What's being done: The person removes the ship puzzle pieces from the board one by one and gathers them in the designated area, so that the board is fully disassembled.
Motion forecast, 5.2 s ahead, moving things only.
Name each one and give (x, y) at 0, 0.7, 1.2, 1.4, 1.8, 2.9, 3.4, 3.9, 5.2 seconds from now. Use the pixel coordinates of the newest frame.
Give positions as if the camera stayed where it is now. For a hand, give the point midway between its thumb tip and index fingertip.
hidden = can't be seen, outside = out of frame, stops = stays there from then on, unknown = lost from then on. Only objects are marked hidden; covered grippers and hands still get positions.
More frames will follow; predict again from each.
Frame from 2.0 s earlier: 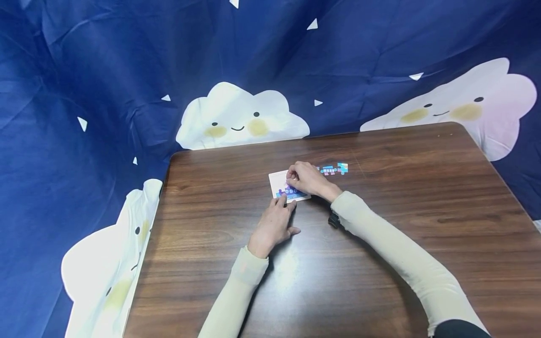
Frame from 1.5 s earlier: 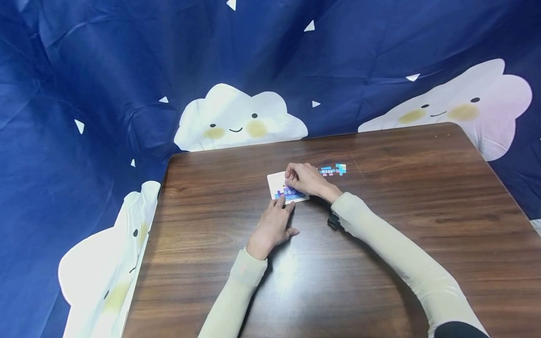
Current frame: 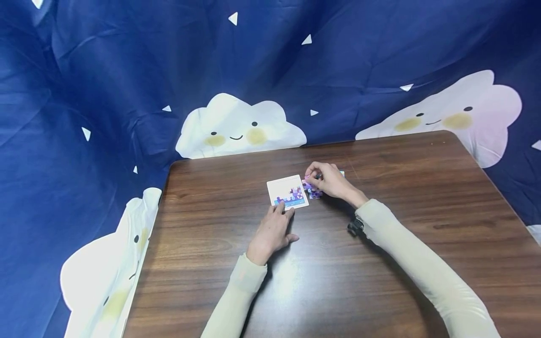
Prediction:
pink and purple center puzzle piece: (307, 184) (327, 187) (331, 194) stops
right hand: (313, 178) (331, 179) (335, 187) (336, 187) (336, 187) (314, 179) (300, 182) (297, 191) (299, 193)

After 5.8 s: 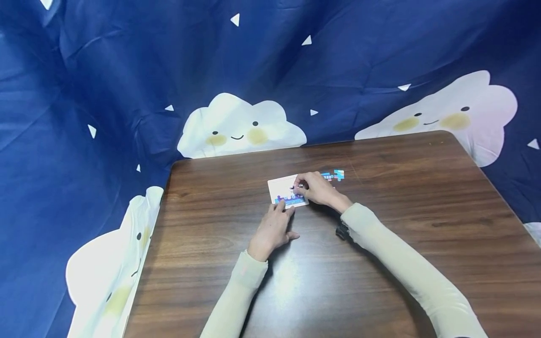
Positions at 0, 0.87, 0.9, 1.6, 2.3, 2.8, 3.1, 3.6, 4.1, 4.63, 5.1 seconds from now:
purple and pink edge puzzle piece: (298, 191) (326, 181) (328, 182) (342, 187) (345, 190) stops
left hand: (303, 221) (303, 221) (303, 221) (303, 221) (303, 220) (303, 221) (303, 220) (298, 215) (294, 213) (290, 218) (291, 218)
right hand: (300, 190) (331, 179) (332, 179) (347, 183) (352, 187) (351, 184) (342, 180) (312, 186) (296, 192) (285, 199) (285, 199)

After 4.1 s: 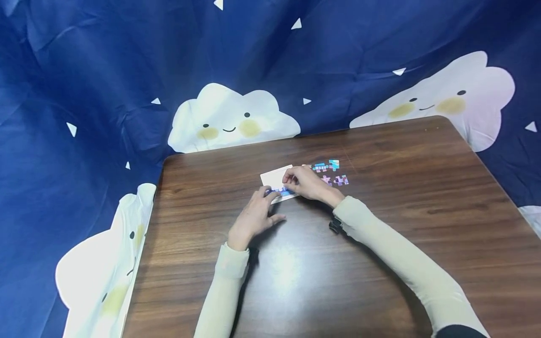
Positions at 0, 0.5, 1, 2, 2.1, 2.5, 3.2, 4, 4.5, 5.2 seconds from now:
blue and purple corner puzzle piece: (273, 194) (272, 195) (272, 194) (272, 193) (272, 193) (276, 189) (299, 187) (311, 198) stops
right hand: (291, 185) (280, 192) (280, 192) (280, 189) (280, 188) (283, 184) (306, 182) (317, 195) (318, 195) (300, 188)

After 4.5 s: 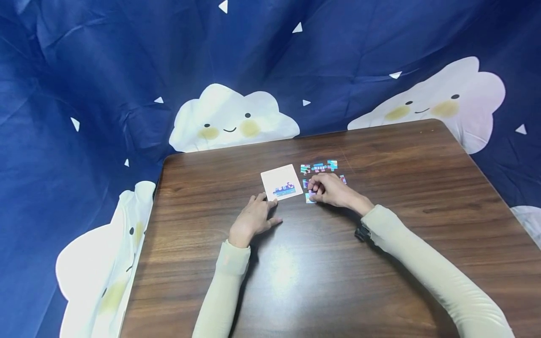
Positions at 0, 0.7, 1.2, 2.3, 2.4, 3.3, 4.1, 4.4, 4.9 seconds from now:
blue ship-hull edge puzzle piece: (282, 191) (282, 191) (282, 191) (281, 190) (282, 190) (282, 189) (288, 185) (299, 182) (317, 185)
right hand: (317, 194) (299, 188) (290, 186) (288, 190) (289, 191) (290, 189) (296, 186) (309, 182) (325, 182)

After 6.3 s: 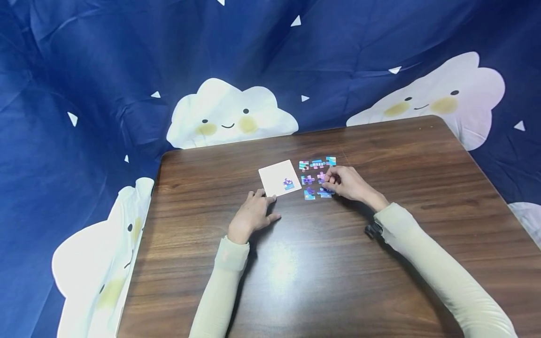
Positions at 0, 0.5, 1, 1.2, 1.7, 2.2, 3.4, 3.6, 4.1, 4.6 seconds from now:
light blue ship-bow corner puzzle piece: (289, 184) (289, 184) (289, 184) (289, 183) (289, 183) (289, 183) (294, 184) (302, 182) (320, 180) (336, 181)
right hand: (331, 184) (312, 177) (294, 180) (292, 183) (292, 183) (293, 183) (298, 179) (306, 176) (325, 174) (339, 176)

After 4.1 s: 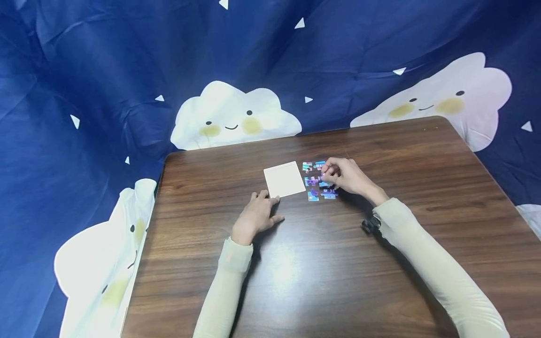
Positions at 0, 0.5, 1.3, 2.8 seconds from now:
light blue ship-bow corner puzzle piece: (324, 182) (340, 183) (346, 192) (348, 193)
right hand: (329, 176) (343, 178) (351, 187) (354, 185)

